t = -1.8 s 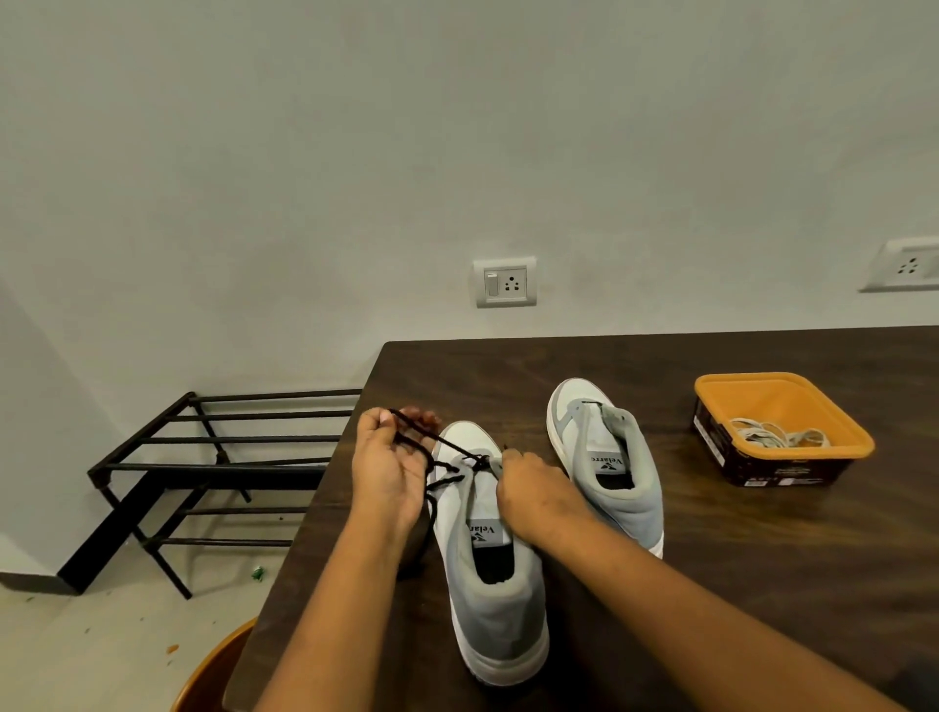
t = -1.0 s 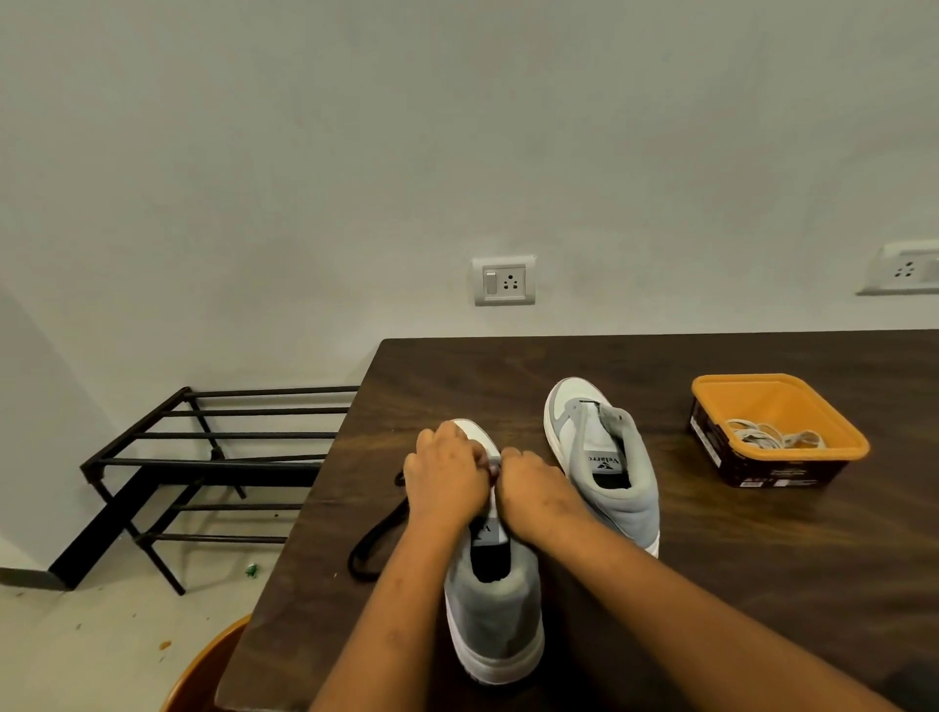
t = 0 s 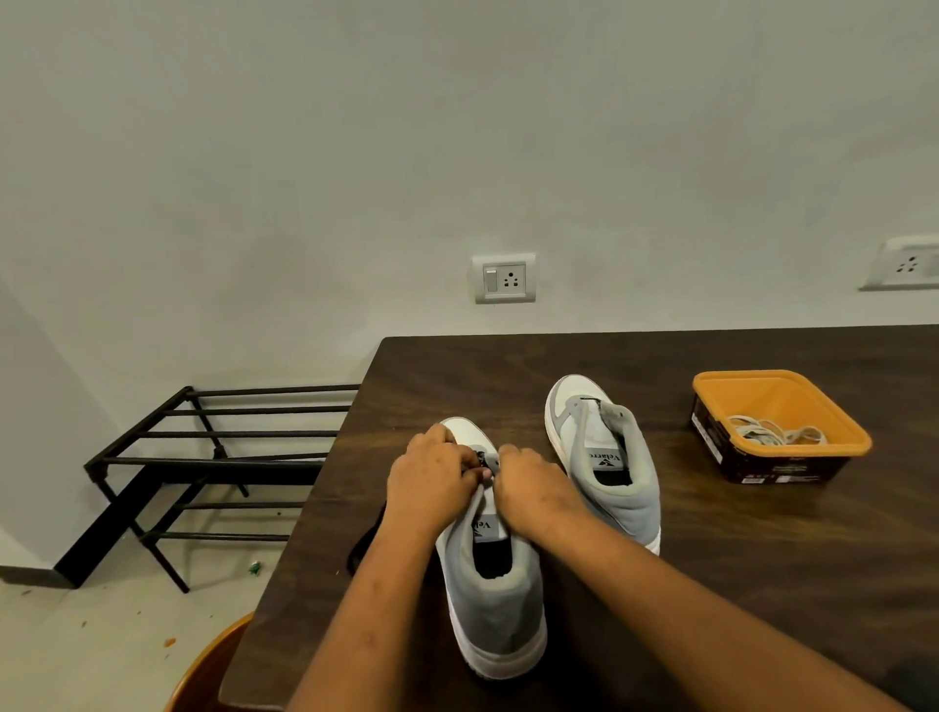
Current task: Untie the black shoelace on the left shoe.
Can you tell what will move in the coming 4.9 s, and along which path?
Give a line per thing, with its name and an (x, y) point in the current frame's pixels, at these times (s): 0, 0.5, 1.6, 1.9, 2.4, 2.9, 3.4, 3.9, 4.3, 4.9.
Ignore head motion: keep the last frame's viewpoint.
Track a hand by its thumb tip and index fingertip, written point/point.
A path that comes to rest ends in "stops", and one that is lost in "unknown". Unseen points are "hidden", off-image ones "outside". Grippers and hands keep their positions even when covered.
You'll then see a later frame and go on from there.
black shoelace: (364, 546) (412, 490) (380, 534) (494, 440) (493, 445) (521, 396) (372, 511) (554, 390) (487, 450) (523, 430)
grey and white sneaker: (490, 555) (489, 554) (491, 537) (491, 534) (490, 535) (490, 535) (490, 542) (484, 536) stops
left hand: (479, 456)/(477, 452) (404, 418)/(414, 424) (460, 448)/(464, 443) (455, 445)/(462, 442) (464, 447)/(470, 443) (464, 448)/(470, 444) (465, 453)/(476, 447) (460, 448)/(467, 442) stops
right hand: (502, 469)/(505, 462) (499, 465)/(506, 463) (509, 481)/(488, 459) (495, 459)/(507, 443) (499, 429)/(504, 435) (546, 372)/(542, 369) (477, 452)/(476, 445) (582, 351)/(583, 349) (486, 455)/(491, 447) (545, 350)/(543, 354)

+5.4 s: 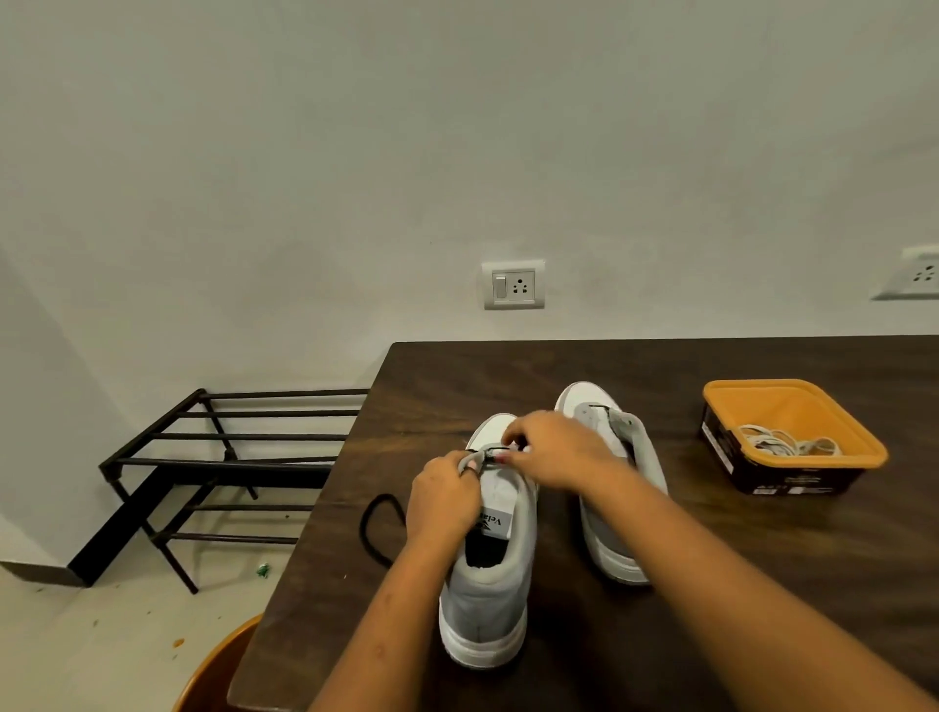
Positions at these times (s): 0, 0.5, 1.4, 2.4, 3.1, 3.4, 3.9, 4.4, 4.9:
black shoelace: (502, 449) (548, 386) (531, 487) (523, 458) (572, 451) (628, 360) (545, 512) (564, 384) (569, 520)
left hand: (471, 458)/(482, 454) (470, 459)/(479, 454) (443, 467)/(460, 433) (497, 487)/(499, 473) (483, 493)/(491, 476) (484, 490)/(490, 466) (489, 484)/(490, 471) (479, 484)/(487, 464) (482, 482)/(488, 457)
right hand: (495, 451)/(501, 448) (544, 352)/(545, 368) (518, 447)/(511, 461) (514, 459)/(509, 449) (563, 407)/(551, 419) (635, 326)/(638, 325) (513, 451)/(520, 456) (569, 342)/(563, 346) (511, 454)/(525, 461)

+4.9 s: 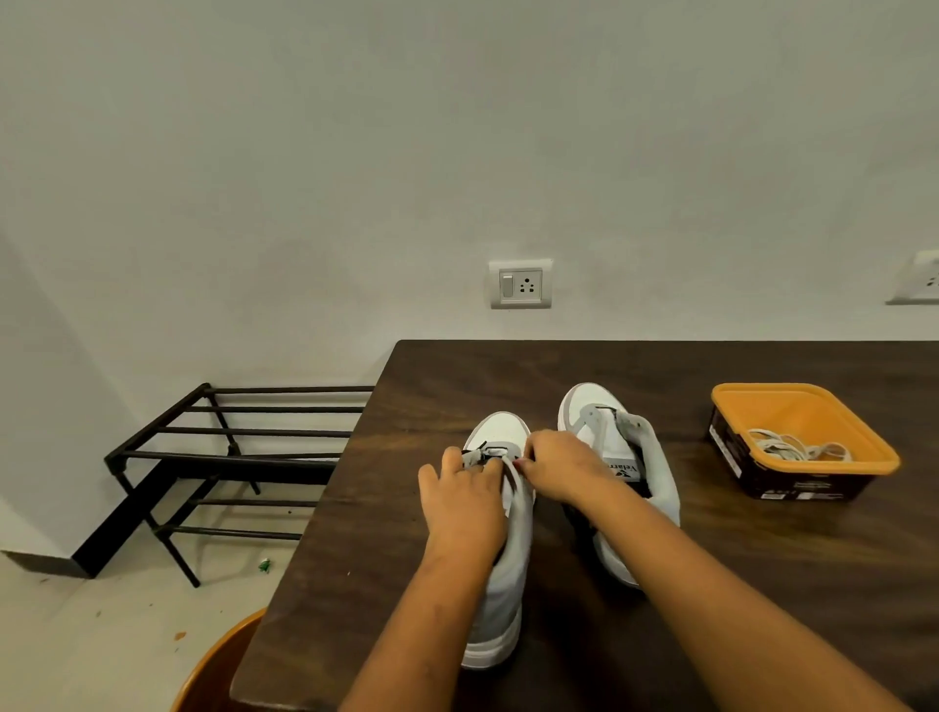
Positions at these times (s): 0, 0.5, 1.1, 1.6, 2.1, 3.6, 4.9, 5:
black shoelace: (575, 521) (581, 438) (558, 436) (555, 464) (491, 487) (218, 696) hidden hidden
grey and white sneaker: (506, 549) (506, 546) (487, 543) (482, 542) (479, 560) (479, 560) (495, 528) (492, 525)
grey and white sneaker: (622, 470) (622, 470) (622, 470) (622, 470) (622, 470) (622, 470) (633, 488) (630, 488)
left hand: (488, 481)/(494, 456) (483, 476)/(492, 452) (469, 493)/(483, 449) (478, 462)/(493, 432) (501, 500)/(496, 457) (207, 693)/(213, 683) (540, 544)/(537, 485) (523, 534)/(538, 489)
right hand: (517, 454)/(531, 461) (522, 397)/(548, 405) (533, 413)/(548, 412) (529, 399)/(522, 423) (505, 487)/(470, 429) (228, 630)/(212, 631) (665, 455)/(650, 440) (643, 464)/(636, 438)

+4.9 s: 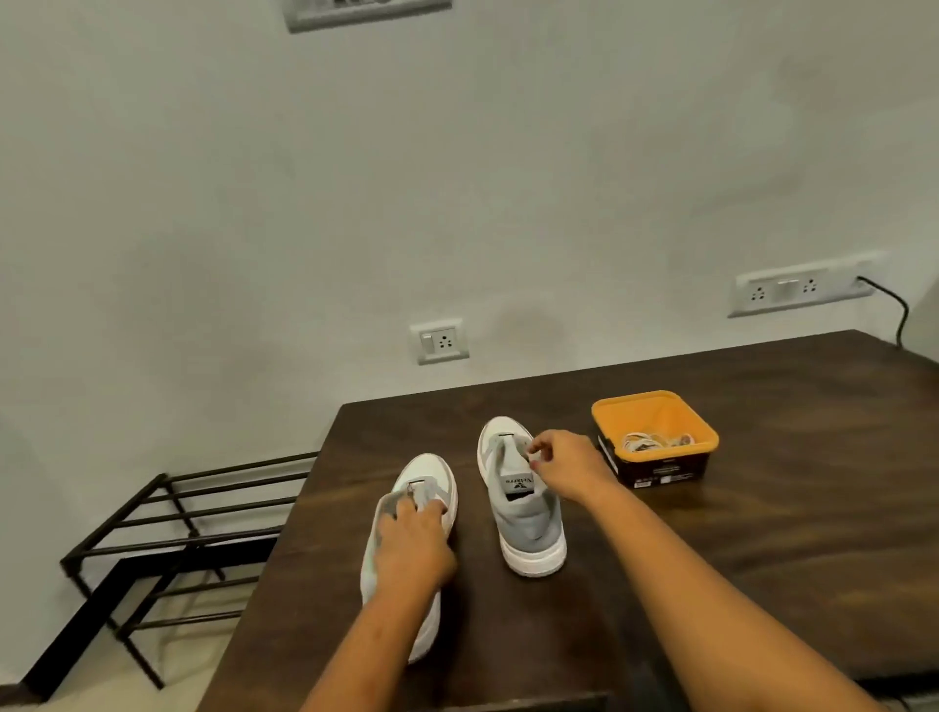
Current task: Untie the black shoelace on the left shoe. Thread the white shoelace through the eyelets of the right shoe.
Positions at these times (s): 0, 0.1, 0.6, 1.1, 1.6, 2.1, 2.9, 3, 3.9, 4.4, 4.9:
grey and white sneaker: (406, 543) (406, 542) (404, 496) (408, 508) stops
grey and white sneaker: (519, 493) (520, 495) (514, 503) (516, 506) (507, 523) (497, 526) (497, 526) (497, 526) (497, 526) (497, 526) (502, 519)
white shoelace: hidden hidden hidden hidden (626, 430) (513, 448) (539, 504) (518, 487) (567, 450) (576, 518) (591, 511)
left hand: (444, 550)/(442, 504) (433, 545)/(447, 508) (443, 485)/(442, 471) (492, 501)/(504, 475) (480, 516)/(487, 486) (508, 426)/(517, 414) (468, 414)/(509, 422) (486, 410)/(526, 408) (428, 462)/(451, 452) (508, 452)/(515, 456) (531, 506)/(503, 487)
right hand: (532, 462)/(525, 452) (521, 472)/(519, 454) (513, 499)/(512, 489) (625, 442)/(618, 439) (617, 410)/(615, 414) (520, 442)/(511, 428) (553, 475)/(541, 440) (510, 488)/(487, 447) (609, 421)/(593, 436) (501, 447)/(484, 446) (562, 447)/(545, 456)

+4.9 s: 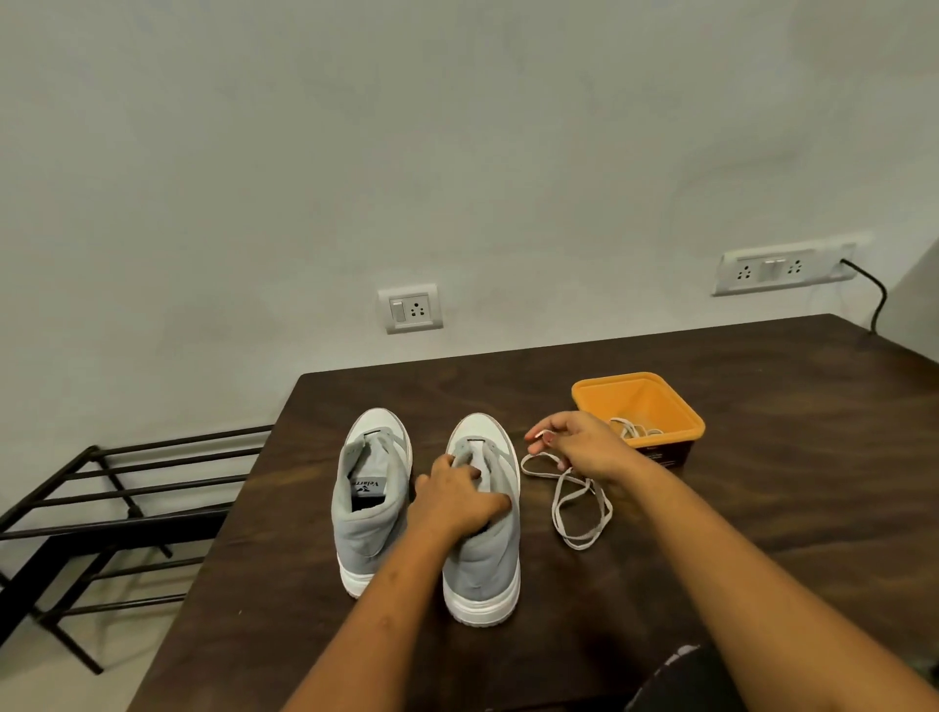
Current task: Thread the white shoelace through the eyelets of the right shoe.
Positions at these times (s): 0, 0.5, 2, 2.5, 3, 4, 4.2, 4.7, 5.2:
grey and white sneaker: (483, 521) (494, 552) (485, 547) (488, 546) (488, 546) (487, 543) (485, 543) (477, 552) (475, 556)
white shoelace: (575, 502) (575, 514) (568, 525) (568, 524) (569, 522) (567, 521) (565, 518) (562, 522) (557, 521)
left hand: (511, 496)/(479, 474) (499, 463)/(483, 462) (484, 482)/(512, 481) (485, 471)/(498, 478) (483, 472)/(490, 475) (467, 471)/(462, 454) (460, 469)/(468, 473) (465, 468)/(464, 468) (469, 468)/(459, 470)
right hand: (545, 432)/(527, 441) (528, 446)/(520, 449) (508, 462)/(489, 454) (507, 462)/(485, 458) (509, 463)/(484, 454) (513, 441)/(498, 444) (495, 434)/(478, 440) (492, 452)/(476, 454) (500, 472)/(484, 470)

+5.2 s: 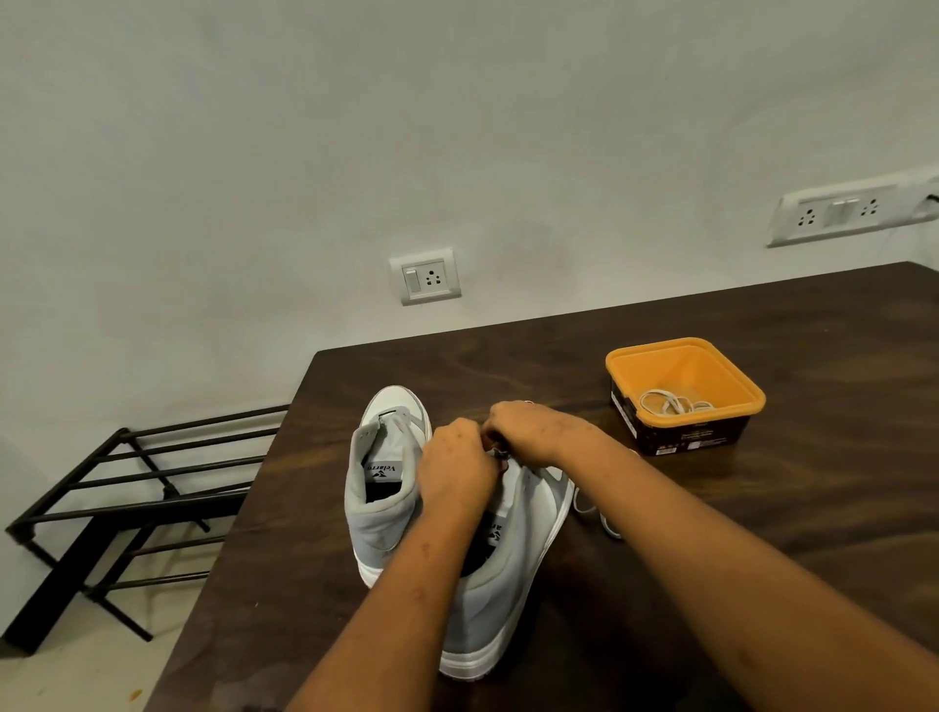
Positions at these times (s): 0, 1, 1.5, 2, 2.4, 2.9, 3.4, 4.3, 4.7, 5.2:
grey and white sneaker: (502, 552) (486, 544) (496, 536) (496, 535) (490, 534) stops
white shoelace: (593, 508) (624, 464) (602, 491) (543, 404) (517, 395) (503, 381) (503, 398) (520, 349) (539, 441) (499, 411)
left hand: (493, 451)/(482, 453) (481, 458)/(483, 429) (467, 445)/(478, 428) (498, 434)/(506, 439) (477, 346)/(498, 357) (464, 309)/(496, 304) (474, 392)/(478, 397) (467, 454)/(494, 440) (472, 392)/(499, 325) (452, 390)/(469, 427)
right hand: (527, 454)/(510, 453) (491, 454)/(513, 442) (512, 448)/(516, 451) (609, 246)/(604, 247) (517, 395)/(509, 393) (479, 455)/(502, 456) (507, 371)/(492, 383) (627, 158)/(596, 148) (513, 400)/(491, 401) (549, 369)/(533, 386)

